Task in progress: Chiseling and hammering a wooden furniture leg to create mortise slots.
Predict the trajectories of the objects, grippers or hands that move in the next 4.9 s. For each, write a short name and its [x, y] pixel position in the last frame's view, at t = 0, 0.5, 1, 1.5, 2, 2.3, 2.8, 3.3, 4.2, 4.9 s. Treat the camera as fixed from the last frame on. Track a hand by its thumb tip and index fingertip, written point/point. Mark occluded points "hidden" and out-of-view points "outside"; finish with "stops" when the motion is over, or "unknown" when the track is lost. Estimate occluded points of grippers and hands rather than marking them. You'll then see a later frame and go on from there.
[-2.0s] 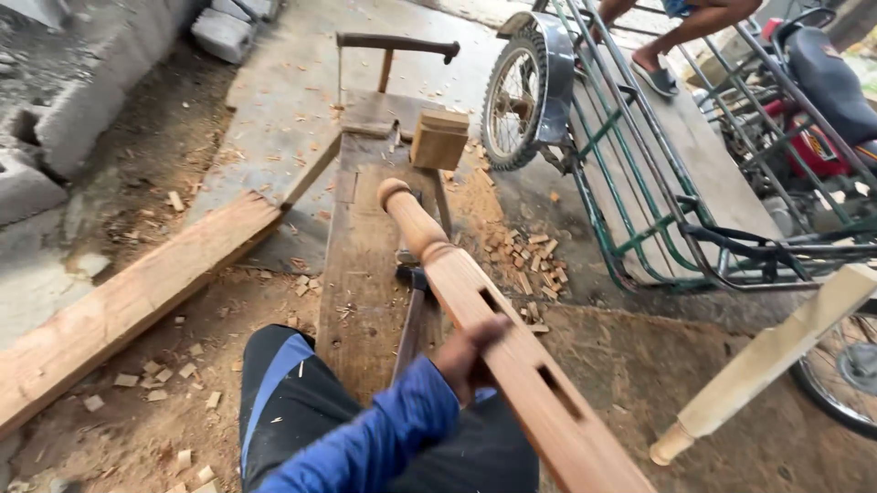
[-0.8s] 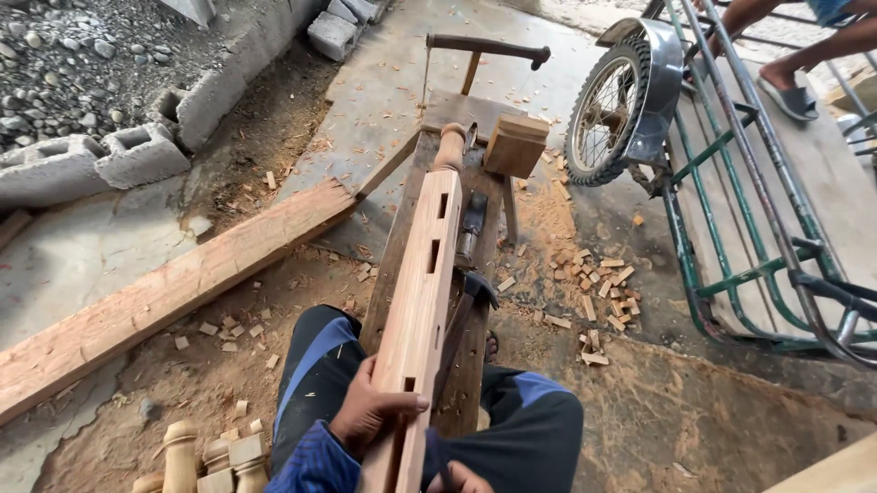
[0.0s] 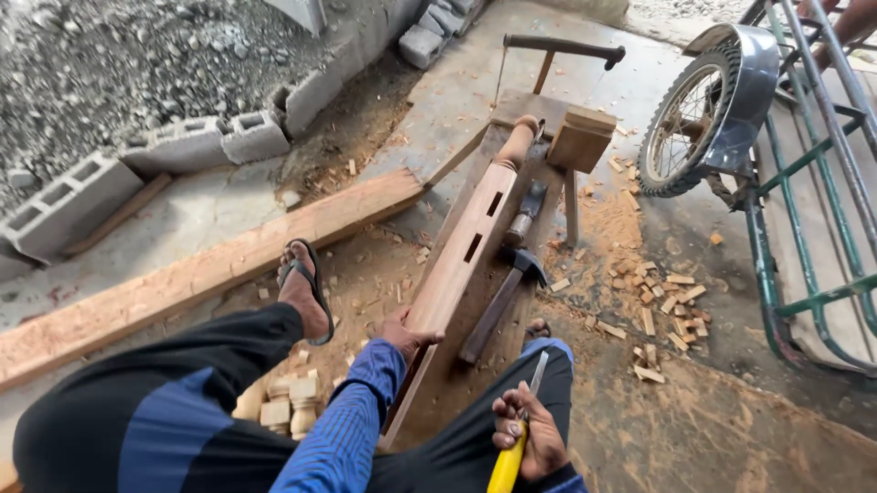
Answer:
yellow-handled chisel: [517, 431] [509, 435] [486, 402] [471, 387] [459, 390] [454, 397] stops
claw hammer: [499, 301] [499, 301] [499, 301] [499, 301] [499, 301] [497, 306] [521, 330] [542, 357] [581, 335] [546, 358]
wide chisel with wooden handle: [525, 215] [525, 215] [525, 215] [525, 215] [525, 215] [525, 215] [525, 215] [525, 215] [544, 219] [437, 165]
left hand: [440, 335]/[413, 307] [448, 389]/[409, 337] [440, 406]/[405, 350] [454, 416]/[411, 351] [450, 381]/[425, 343] [457, 386]/[425, 344] [457, 393]/[416, 340] [455, 397]/[418, 339] [532, 252]/[528, 241] [462, 157]/[438, 156]
right hand: [526, 381]/[512, 393] [523, 398]/[503, 406] [497, 386]/[482, 377] [482, 372]/[474, 365] [470, 365]/[476, 365] [485, 340]/[506, 343] [523, 342]/[528, 346] [543, 370]/[553, 380] [549, 373]/[555, 382] [536, 373]/[546, 381]

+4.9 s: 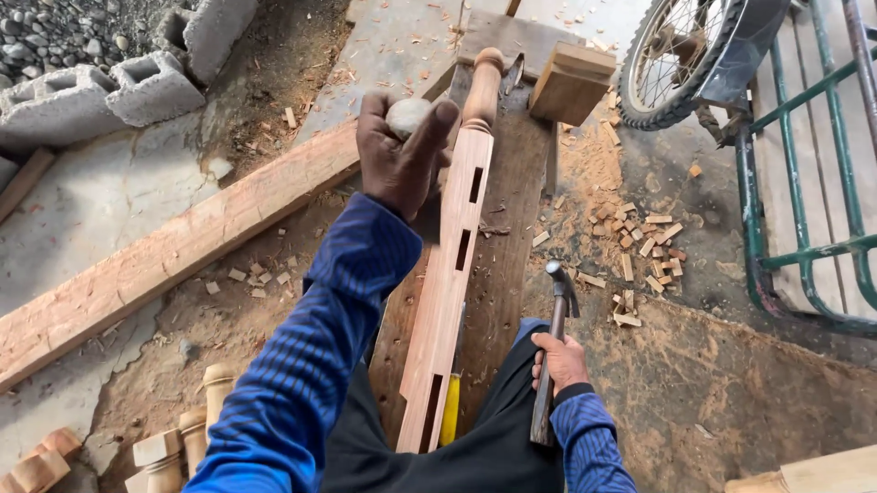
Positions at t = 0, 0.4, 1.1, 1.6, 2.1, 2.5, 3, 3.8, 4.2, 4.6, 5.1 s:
claw hammer: [554, 342] [553, 343] [550, 344] [548, 343] [547, 342] [544, 343] [543, 284] [496, 204] [599, 219] [569, 202] [548, 212]
wide chisel with wooden handle: [411, 130] [433, 169] [510, 182] [509, 185] [508, 189] [489, 199] [486, 200] [472, 203] [474, 203] [478, 205] [488, 238]
left hand: [446, 115]/[409, 110] [466, 183]/[440, 141] [550, 207]/[530, 185] [550, 210]/[527, 192] [548, 216]/[526, 196] [526, 227]/[510, 205] [522, 228]/[510, 206] [512, 232]/[504, 207] [512, 230]/[499, 209] [512, 234]/[502, 211] [513, 260]/[507, 236]
right hand: [534, 336]/[544, 342] [534, 338]/[544, 344] [541, 345]/[549, 351] [541, 345]/[549, 353] [541, 346]/[548, 352] [543, 351]/[552, 358] [558, 314]/[567, 310] [534, 264]/[533, 235] [575, 249]/[594, 207] [571, 240]/[624, 178] [563, 281]/[601, 225]

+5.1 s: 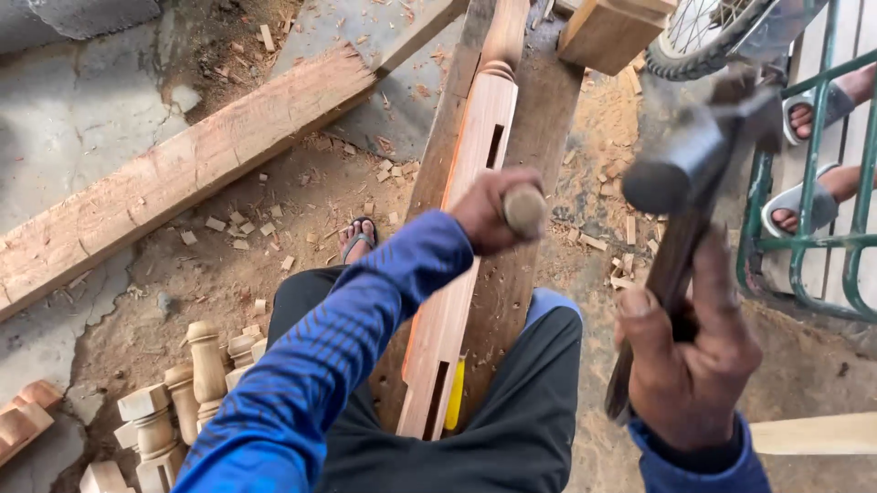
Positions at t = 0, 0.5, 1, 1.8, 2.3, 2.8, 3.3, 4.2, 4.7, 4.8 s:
claw hammer: [681, 240] [693, 331] [684, 322] [713, 263] [626, 249] [670, 240] [673, 246] [586, 229] [606, 227] [598, 233]
wide chisel with wooden handle: [521, 211] [538, 169] [544, 167] [533, 173] [553, 152] [535, 154] [547, 168] [531, 188] [522, 199] [522, 189]
left hand: [539, 231]/[535, 202] [568, 203]/[555, 179] [565, 203]/[557, 175] [552, 205]/[545, 181] [579, 188]/[571, 164] [558, 191]/[550, 167] [562, 201]/[558, 175] [556, 216]/[562, 191] [544, 223]/[552, 186] [549, 220]/[552, 184]
right hand: [632, 294]/[700, 230] [653, 367]/[723, 309] [648, 360]/[710, 300] [669, 308]/[744, 245] [600, 297]/[636, 237] [640, 283]/[689, 229] [642, 292]/[689, 239] [578, 273]/[595, 219] [596, 277]/[624, 212] [582, 275]/[592, 225]

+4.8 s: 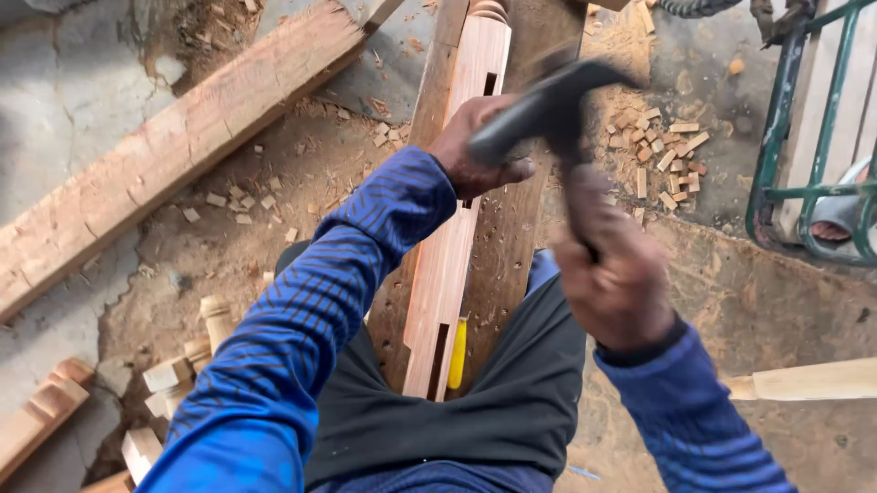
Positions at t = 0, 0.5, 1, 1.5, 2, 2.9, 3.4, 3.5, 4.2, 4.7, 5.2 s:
claw hammer: [578, 185] [606, 222] [619, 236] [623, 235] [624, 212] [580, 181] [627, 178] [552, 185] [555, 218] [613, 298] [603, 287]
wide chisel with wooden handle: [505, 144] [503, 91] [523, 112] [523, 119] [515, 135] [504, 139] [498, 141] [497, 139] [492, 124] [540, 94] [535, 105]
left hand: [534, 176]/[537, 138] [535, 134]/[524, 109] [547, 149]/[540, 120] [547, 155]/[537, 127] [533, 167]/[529, 138] [523, 170]/[531, 126] [524, 170]/[522, 142] [522, 163]/[525, 130] [530, 162]/[532, 111] [578, 136]/[556, 106] [571, 144]/[548, 119]
right hand: [563, 230]/[571, 177] [581, 272]/[626, 205] [593, 288]/[632, 229] [592, 290]/[635, 231] [594, 263]/[640, 198] [568, 242]/[597, 174] [598, 227]/[648, 150] [549, 232]/[562, 169] [537, 242]/[562, 180] [585, 296]/[589, 301] [574, 298]/[579, 300]

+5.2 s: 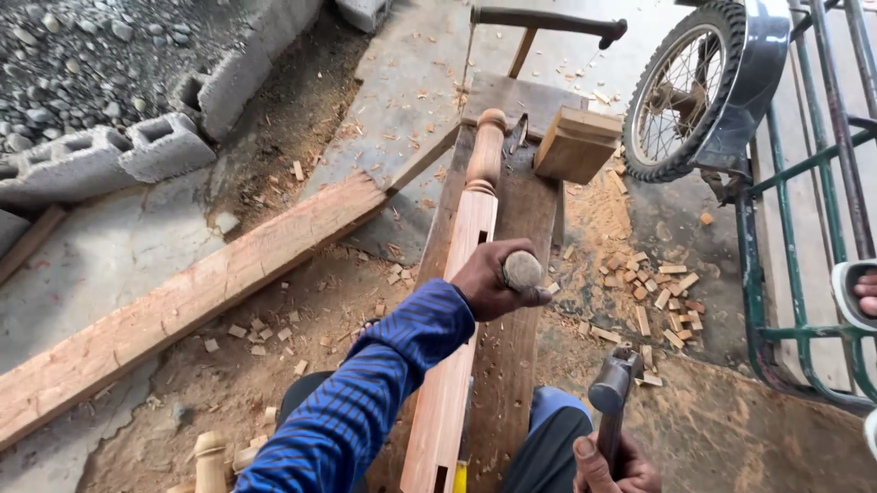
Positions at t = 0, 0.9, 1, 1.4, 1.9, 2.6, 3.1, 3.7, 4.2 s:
claw hammer: [608, 431] [539, 328] [537, 327] [540, 325] [528, 336] [522, 334] [522, 346] [565, 430] [575, 463]
wide chisel with wooden handle: [518, 271] hidden hidden hidden hidden hidden [468, 281] [462, 301] [474, 355]
left hand: [549, 299]/[529, 281] [523, 314]/[532, 275] [513, 314]/[513, 294] [510, 317]/[507, 289] [490, 282]/[502, 279] [496, 310]/[499, 284] [490, 300]/[484, 286] [493, 318]/[479, 303] [508, 369]/[490, 351]
right hand: [581, 443]/[588, 446] [526, 340]/[552, 349] [523, 336]/[549, 345] [524, 343]/[551, 349] [514, 350]/[545, 355] [513, 347]/[537, 351] [510, 356]/[531, 364] [549, 425]/[543, 426] [565, 457]/[554, 467]

